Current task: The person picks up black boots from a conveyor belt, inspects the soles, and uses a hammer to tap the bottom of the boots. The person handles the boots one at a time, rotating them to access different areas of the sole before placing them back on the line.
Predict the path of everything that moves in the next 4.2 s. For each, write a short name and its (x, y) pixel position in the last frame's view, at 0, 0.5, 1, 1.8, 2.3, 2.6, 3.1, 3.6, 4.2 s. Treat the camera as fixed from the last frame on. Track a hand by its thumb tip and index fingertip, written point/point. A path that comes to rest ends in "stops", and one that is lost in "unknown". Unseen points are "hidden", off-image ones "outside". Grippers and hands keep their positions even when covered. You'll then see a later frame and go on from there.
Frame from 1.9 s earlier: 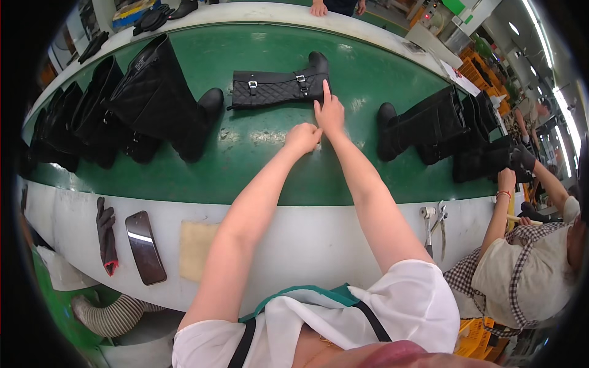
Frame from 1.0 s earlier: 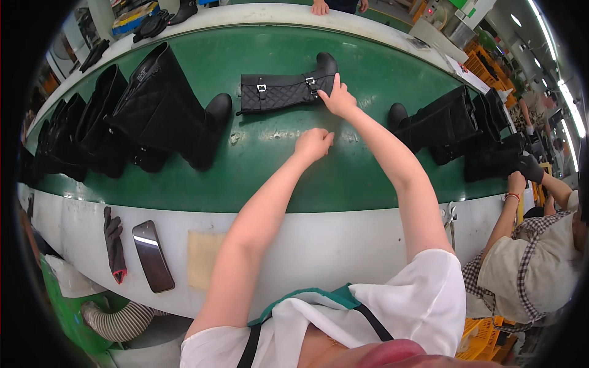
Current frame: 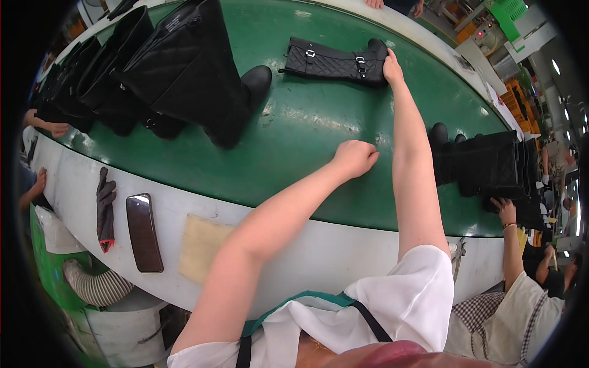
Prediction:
black quilted boot with buckles: (337, 63) (360, 74) stops
black quilted boot with buckles: (195, 78) (195, 78) (195, 78) (216, 93) (249, 332) outside (440, 324) (430, 351) (413, 294)
left hand: (376, 155)/(369, 158) (376, 155)/(368, 161) (381, 157)/(379, 156) (249, 108)/(231, 86) (242, 182)/(248, 153) (338, 277)/(330, 245) (363, 321)/(378, 315) (364, 326)/(361, 291) (331, 267)/(363, 269)
right hand: (389, 55)/(388, 49) (375, 42)/(377, 31) (444, 81)/(426, 76) (379, 208)/(369, 193) (401, 208)/(396, 187) (404, 254)/(376, 226) (450, 261)/(449, 275) (451, 284)/(442, 316) (412, 230)/(383, 223)

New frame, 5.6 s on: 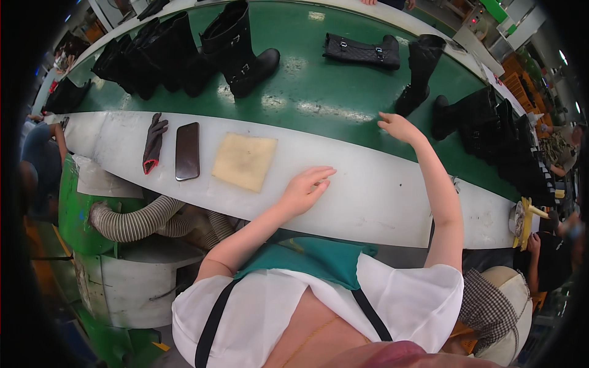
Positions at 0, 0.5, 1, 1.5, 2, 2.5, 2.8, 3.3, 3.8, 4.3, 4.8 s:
black quilted boot with buckles: (363, 52) (362, 51) (366, 34) (315, 49) (304, 61) (308, 63) (317, 58) (328, 16) (325, 37) stops
black quilted boot with buckles: (236, 52) (236, 52) (236, 52) (236, 52) (236, 52) (236, 52) (236, 52) (236, 52) (236, 52) (236, 52) (267, 50)
left hand: (326, 183)/(334, 172) (324, 193)/(333, 179) (325, 197)/(334, 180) (323, 67)/(317, 65) (299, 70)/(303, 71) (309, 72)/(314, 74) (323, 70)/(320, 70) (340, 26)/(331, 23) (348, 70)/(343, 71) (255, 95)/(239, 83) (269, 69)/(264, 66)
right hand: (382, 123)/(383, 114) (377, 69)/(374, 52) (371, 59)/(381, 50) (334, 86)/(333, 73) (347, 77)/(350, 54) (354, 65)/(361, 58) (358, 46)/(367, 40) (387, 58)/(379, 66) (373, 121)/(363, 120) (380, 189)/(362, 176) (374, 196)/(364, 183)

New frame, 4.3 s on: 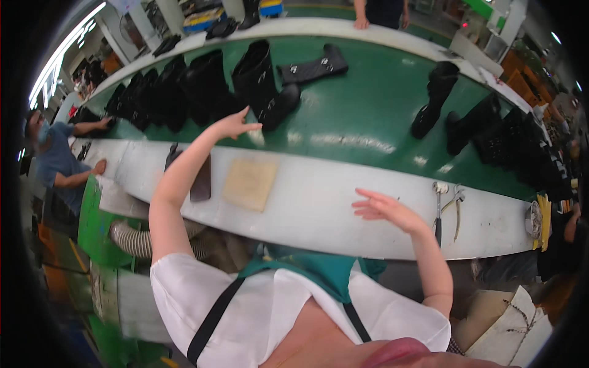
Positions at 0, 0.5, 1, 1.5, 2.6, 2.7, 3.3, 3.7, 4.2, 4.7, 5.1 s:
black quilted boot with buckles: (262, 86) (268, 83) (270, 84) (266, 88) (310, 156) (310, 158) (396, 213) (388, 199) (374, 219) (241, 183) (267, 180)
left hand: (259, 126)/(245, 116) (270, 102)/(266, 99) (271, 103)/(269, 104) (266, 105)/(264, 109) (317, 176)/(313, 165) (317, 180)/(312, 168) (343, 230)/(345, 195) (320, 195)/(330, 174) (320, 176)/(341, 174) (279, 168)/(328, 173) (300, 179)/(338, 183)
right hand: (374, 201)/(358, 192) (373, 211)/(364, 200) (355, 98)/(354, 81) (323, 108)/(327, 90) (359, 201)/(363, 170) (357, 202)/(361, 170) (411, 175)/(397, 190) (419, 175)/(418, 190) (382, 159)/(361, 189) (419, 163)/(399, 143) (352, 172)/(361, 146)

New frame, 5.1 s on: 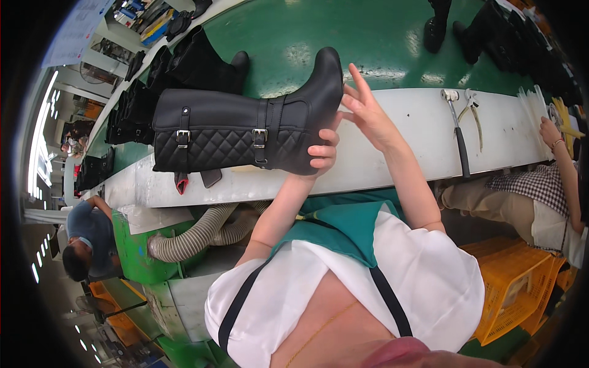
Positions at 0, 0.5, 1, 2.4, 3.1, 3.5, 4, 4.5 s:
black quilted boot with buckles: (250, 127) (309, 129) (308, 130) (310, 128) stops
hammer with black handle: (457, 131) (457, 131) (455, 121) (412, 66) (470, 61) (451, 78) (415, 84) (441, 113)
left hand: (301, 121)/(341, 113) (343, 183)/(354, 184) (360, 124)/(346, 92) (361, 125)/(353, 98) (360, 125)/(353, 101) (359, 126)/(354, 100) (357, 126)/(353, 100) (358, 131)/(353, 92)
right hand: (350, 95)/(354, 69) (379, 119)/(379, 101) (455, 144)/(463, 130) (444, 115)/(441, 84) (448, 117)/(451, 85) (433, 133)/(428, 104) (436, 128)/(432, 99) (451, 136)/(451, 114)

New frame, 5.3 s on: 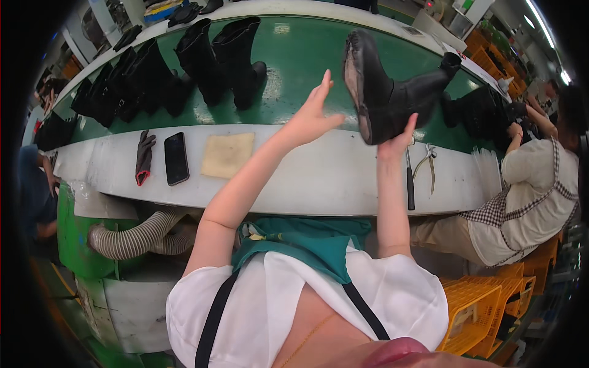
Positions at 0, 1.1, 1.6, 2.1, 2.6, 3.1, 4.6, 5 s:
black quilted boot with buckles: (394, 95) (415, 73) stops
black quilted boot with buckles: (239, 61) (241, 67) (299, 133) (287, 136) (380, 168) (376, 167) (370, 81) (392, 88)
left hand: (342, 117)/(329, 76) (244, 74)/(245, 77) (270, 136)/(291, 133) (286, 158)/(290, 142) (328, 203)/(347, 187) (323, 175)/(318, 142) (207, 143)/(181, 125) (175, 156)/(158, 142)
right hand: (415, 112)/(402, 98) (388, 148)/(396, 134) (386, 110)/(360, 97) (377, 115)/(354, 93) (401, 130)/(397, 156) (415, 137)/(408, 167) (365, 72)/(363, 73) (417, 95)/(414, 92)

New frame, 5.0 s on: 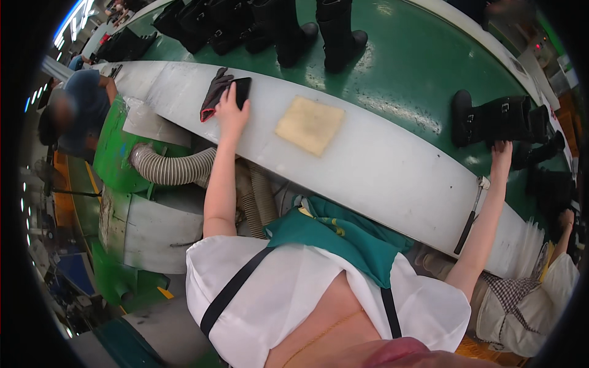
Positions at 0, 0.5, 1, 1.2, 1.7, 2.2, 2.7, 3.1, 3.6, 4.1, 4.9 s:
black quilted boot with buckles: (491, 121) (500, 128) stops
black quilted boot with buckles: (339, 33) (339, 33) (356, 23) (368, 48) (448, 192) (432, 204) (448, 197) (431, 120) (406, 114) (435, 123) (440, 97)
black smartphone: (237, 99) (215, 99) stops
left hand: (247, 103)/(233, 84) (268, 76)/(258, 58) (339, 30)/(336, 30) (341, 50)/(337, 46) (389, 209)/(415, 199) (376, 139)/(385, 133) (382, 131)/(400, 140) (397, 123)/(423, 139) (381, 145)/(377, 120) (320, 94)/(354, 95) (405, 77)/(413, 83)
right hand: (509, 139)/(506, 133) (511, 191)/(511, 174) (460, 195)/(455, 176) (450, 175)/(444, 156) (466, 162)/(450, 180) (458, 186)/(437, 202) (457, 145)/(441, 167) (447, 79)/(423, 73) (405, 82)/(394, 83) (400, 179)/(400, 153) (439, 201)/(443, 186)

